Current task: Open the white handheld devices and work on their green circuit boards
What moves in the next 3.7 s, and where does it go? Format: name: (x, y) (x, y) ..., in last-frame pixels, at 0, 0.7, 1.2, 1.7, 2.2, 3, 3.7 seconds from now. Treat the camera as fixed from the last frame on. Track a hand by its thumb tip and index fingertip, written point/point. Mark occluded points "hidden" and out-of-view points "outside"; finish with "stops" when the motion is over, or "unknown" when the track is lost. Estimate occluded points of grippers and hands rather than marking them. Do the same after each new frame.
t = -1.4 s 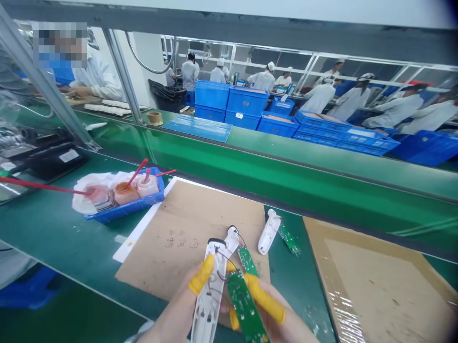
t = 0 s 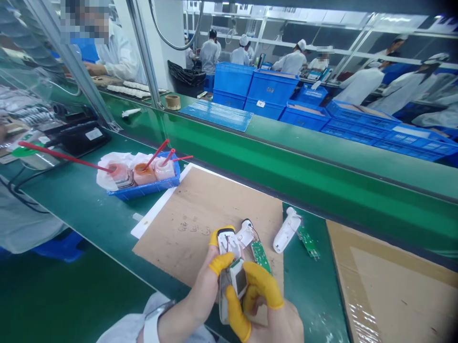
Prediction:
white device shell with wired circuit board and display: (230, 278) (237, 285) (240, 293) (231, 296) (232, 299) (233, 300) (237, 303)
left hand: (237, 248)/(235, 244) (244, 305)/(250, 265) (242, 250)/(260, 254) (212, 260)/(236, 256) (221, 247)/(243, 253) (237, 249)/(238, 257) (239, 250)/(238, 251)
right hand: (243, 294)/(244, 268) (250, 314)/(253, 275) unknown

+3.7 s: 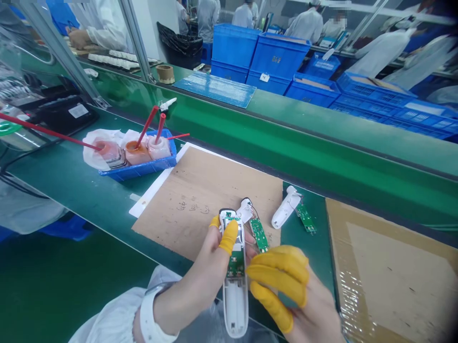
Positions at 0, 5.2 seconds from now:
white device shell with wired circuit board and display: (235, 272) (288, 144)
white handheld device shell: (168, 103) (239, 124)
left hand: (238, 225)/(237, 227) (239, 214)/(236, 214)
right hand: (257, 278)/(242, 273) (236, 129)/(238, 133)

